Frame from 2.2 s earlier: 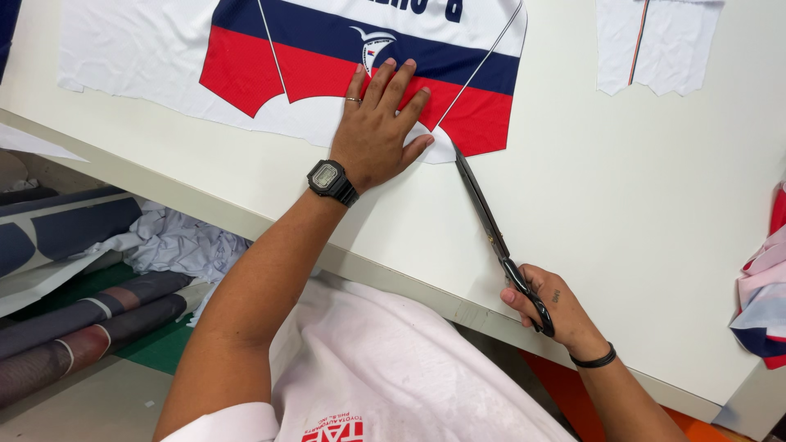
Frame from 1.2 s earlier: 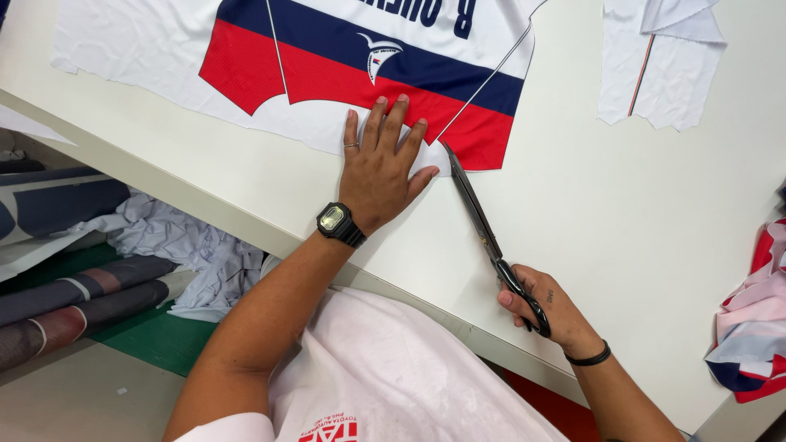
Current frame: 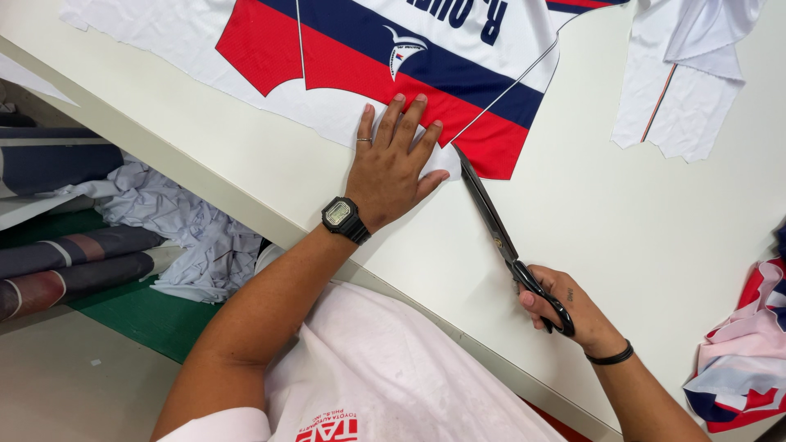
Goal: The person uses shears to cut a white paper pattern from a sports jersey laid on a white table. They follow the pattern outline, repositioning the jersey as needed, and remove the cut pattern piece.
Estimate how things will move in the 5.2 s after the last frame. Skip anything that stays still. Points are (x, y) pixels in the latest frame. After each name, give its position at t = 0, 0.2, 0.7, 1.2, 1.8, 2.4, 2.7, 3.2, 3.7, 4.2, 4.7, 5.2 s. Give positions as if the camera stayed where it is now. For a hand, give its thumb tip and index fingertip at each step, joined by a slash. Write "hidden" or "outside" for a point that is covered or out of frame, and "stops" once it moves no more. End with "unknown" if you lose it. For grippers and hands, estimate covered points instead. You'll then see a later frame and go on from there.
black-handled tailor's shears: (507, 249) (508, 248) (511, 247) (501, 248) (496, 249) (506, 246) (509, 243) (520, 238) (521, 235) (519, 235) (520, 242) (425, 312)
left hand: (447, 175)/(437, 126) (447, 175)/(436, 126) (446, 176)/(436, 126) (445, 175)/(435, 126) (445, 176)/(433, 125) (444, 175)/(433, 126) (444, 175)/(432, 124) (445, 176)/(433, 125) (443, 178)/(432, 126) (441, 178)/(430, 126) (443, 176)/(433, 124) (423, 159)/(437, 128)
right hand: (518, 293)/(528, 301) (516, 292)/(525, 298) (523, 292)/(533, 294) (509, 294)/(517, 298) (502, 292)/(511, 299) (510, 290)/(526, 296) (517, 288)/(532, 292) (530, 283)/(552, 287) (534, 281)/(552, 282) (528, 281)/(552, 281) (534, 290)/(543, 289) (424, 359)/(410, 362)

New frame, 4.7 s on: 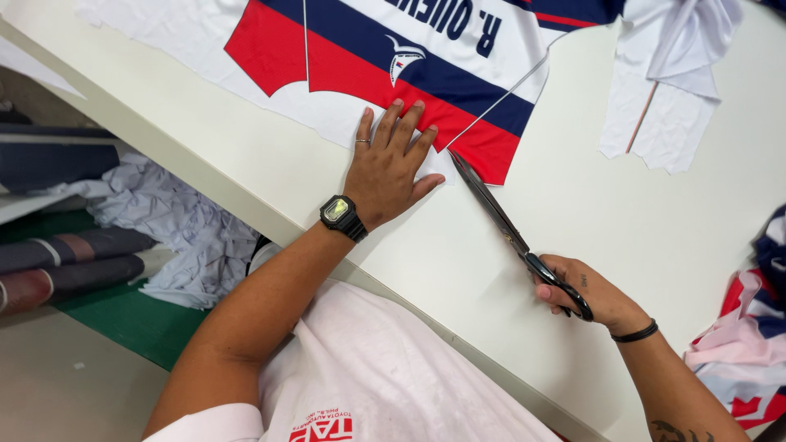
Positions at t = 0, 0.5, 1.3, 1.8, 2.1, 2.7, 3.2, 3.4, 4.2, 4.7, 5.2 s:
black-handled tailor's shears: (518, 243) (426, 314) (367, 255) (366, 244) (368, 237) (366, 231) (368, 224) (369, 224) (358, 266) (440, 258) (505, 186)
left hand: (441, 180)/(431, 130) (421, 163)/(434, 134) (425, 167)/(446, 137) (421, 166)/(441, 132) (420, 165)/(441, 132) (419, 164)/(440, 129) (421, 164)/(442, 129) (420, 165)/(441, 129) (420, 167)/(442, 135) (406, 177)/(413, 175) (111, 202)/(98, 185)
right hand: (533, 289)/(543, 289) (427, 359)/(413, 364) (335, 279)/(323, 291) (327, 264)/(320, 279) (327, 253)/(321, 273) (324, 247)/(316, 266) (329, 241)/(316, 258) (330, 239)/(317, 257) (316, 307)/(305, 297) (387, 285)/(382, 283) (462, 239)/(491, 246)

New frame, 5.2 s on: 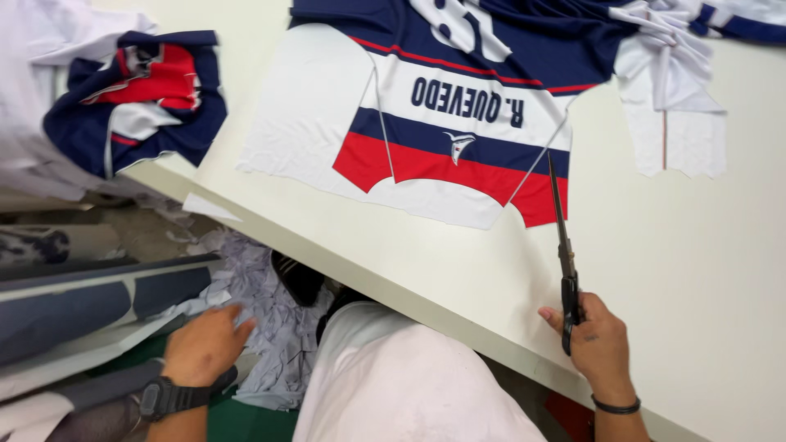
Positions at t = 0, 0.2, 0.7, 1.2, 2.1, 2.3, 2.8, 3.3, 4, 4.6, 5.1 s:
black-handled tailor's shears: (566, 258) (547, 237) (461, 330) (450, 331) (438, 302) (437, 302) (431, 306) (427, 302) (419, 297) (418, 295) (413, 287)
left hand: (255, 317)/(242, 305) (310, 260)/(313, 250) (363, 201)/(362, 187) (369, 212)/(361, 190) (367, 216)/(358, 197) stops
right hand: (540, 309)/(567, 311) (528, 288)/(553, 287) (465, 370)/(471, 383) (454, 376)/(463, 389) (437, 343)/(455, 358) (434, 342)/(455, 359) (427, 350)/(444, 364) (415, 344)/(438, 360) (411, 337)/(430, 355) (408, 336)/(428, 352) (407, 326)/(426, 347)

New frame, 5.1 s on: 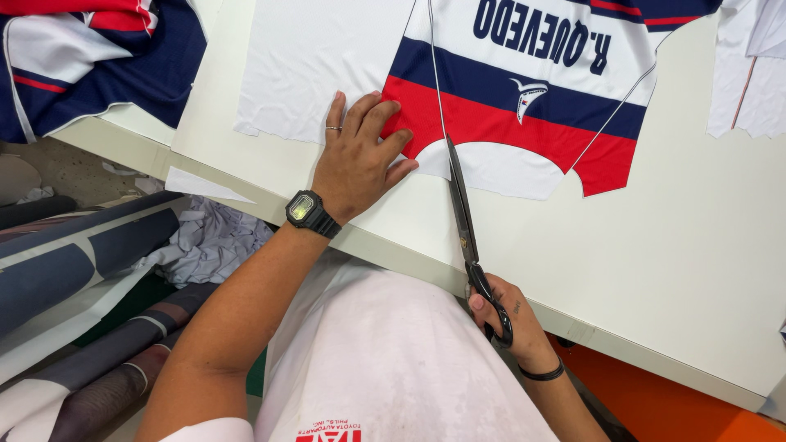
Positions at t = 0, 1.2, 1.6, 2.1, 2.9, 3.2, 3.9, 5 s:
black-handled tailor's shears: (469, 248) (477, 285) (445, 297) (394, 289) (327, 249) (322, 247) (320, 246) (324, 238)
left hand: (413, 168)/(404, 142) (398, 142)/(401, 130) (384, 134)/(391, 125) (370, 136)/(373, 126) (355, 132)/(356, 122) stops
right hand: (471, 295)/(477, 308) (485, 332)/(483, 338) (456, 348)/(448, 353) (386, 336)/(387, 340) (287, 284)/(292, 298) (280, 282)/(284, 294) (278, 280)/(282, 292) (285, 280)/(287, 292)

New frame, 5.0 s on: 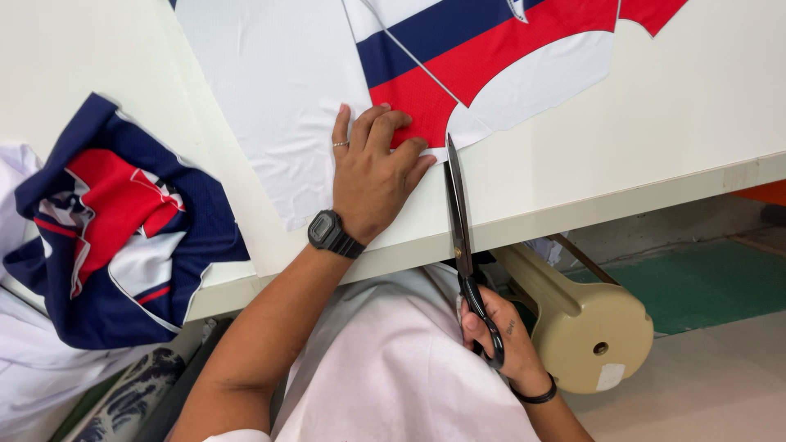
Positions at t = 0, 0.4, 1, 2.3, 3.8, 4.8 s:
black-handled tailor's shears: (463, 260) (485, 277) (507, 261) (484, 241) (480, 224) (474, 228)
navy, white and red jersey panel printed R. QUEVEDO: (411, 43) outside outside outside stops
left hand: (432, 165)/(421, 156) (453, 147)/(465, 99) (477, 154)/(482, 86) (471, 157)/(475, 82) stops
right hand: (463, 316)/(465, 320) (501, 333)/(486, 334) (514, 317)/(513, 320) (482, 290)/(483, 300) (490, 279)/(472, 286) (478, 281)/(466, 290)

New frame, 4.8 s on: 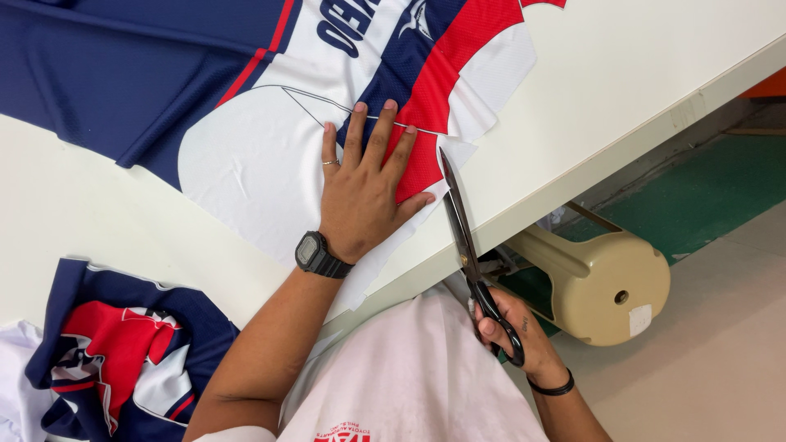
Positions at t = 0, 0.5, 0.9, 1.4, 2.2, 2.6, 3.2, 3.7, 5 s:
black-handled tailor's shears: (469, 263) (464, 265) (462, 262) (463, 256) (454, 245) (453, 244) (454, 244) (455, 243) (542, 176)
left hand: (436, 203)/(413, 130) (436, 203)/(411, 129) (437, 198)/(409, 127) (436, 189)/(407, 124) (435, 181)/(402, 123) (435, 180)/(401, 122) (419, 168)/(402, 124) (417, 166)/(401, 126) (427, 222)/(433, 213)
right hand: (485, 324)/(483, 322) (469, 321)/(477, 321) (463, 317)/(472, 316) (463, 312)/(474, 314) (453, 301)/(463, 307) (448, 299)/(463, 308) (451, 298)/(461, 306) (454, 300)/(466, 307) (558, 260)/(546, 240)

